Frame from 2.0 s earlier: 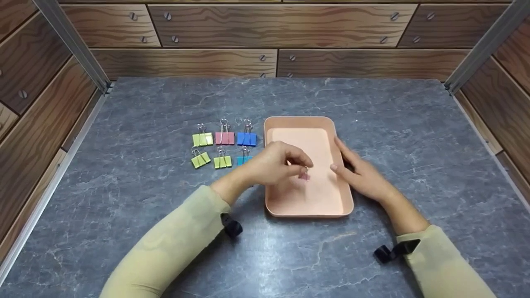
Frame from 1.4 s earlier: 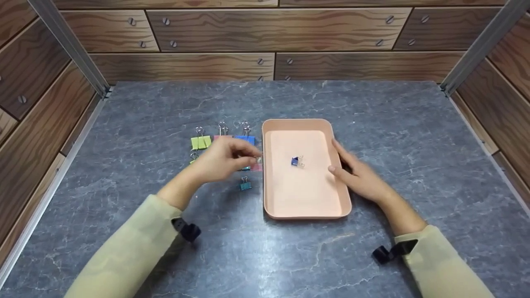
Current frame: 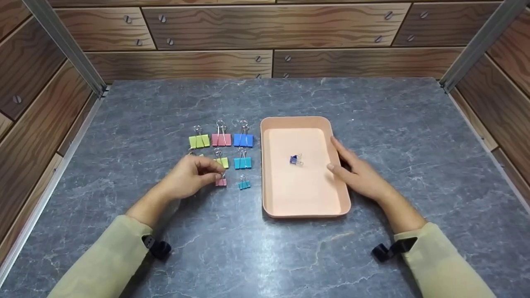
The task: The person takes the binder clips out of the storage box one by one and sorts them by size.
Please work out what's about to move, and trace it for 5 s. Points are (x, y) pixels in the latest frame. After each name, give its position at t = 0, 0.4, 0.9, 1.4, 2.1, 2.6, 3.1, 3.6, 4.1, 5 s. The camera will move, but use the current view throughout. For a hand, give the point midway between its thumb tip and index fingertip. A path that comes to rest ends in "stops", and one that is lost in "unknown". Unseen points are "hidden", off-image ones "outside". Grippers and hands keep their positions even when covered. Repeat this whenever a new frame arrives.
left hand: (231, 178) (231, 180) (231, 181) (230, 180) (250, 164) (289, 157) (306, 160) (311, 163) stops

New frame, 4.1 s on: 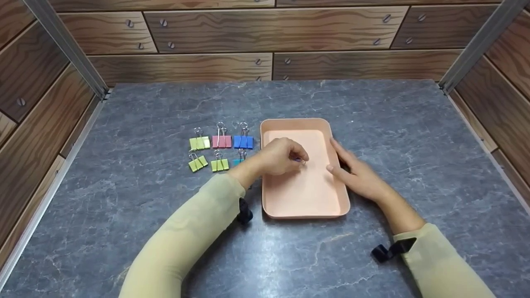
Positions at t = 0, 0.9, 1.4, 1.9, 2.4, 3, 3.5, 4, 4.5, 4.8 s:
small dark blue binder clip: (297, 160) (298, 159) (294, 155) (290, 151) (256, 149) (229, 155) (213, 165) (197, 175) (194, 182) (196, 183)
left hand: (311, 167) (310, 166) (310, 159) (301, 150) (268, 145) (241, 152) (225, 162) (210, 171) (206, 176) (207, 178)

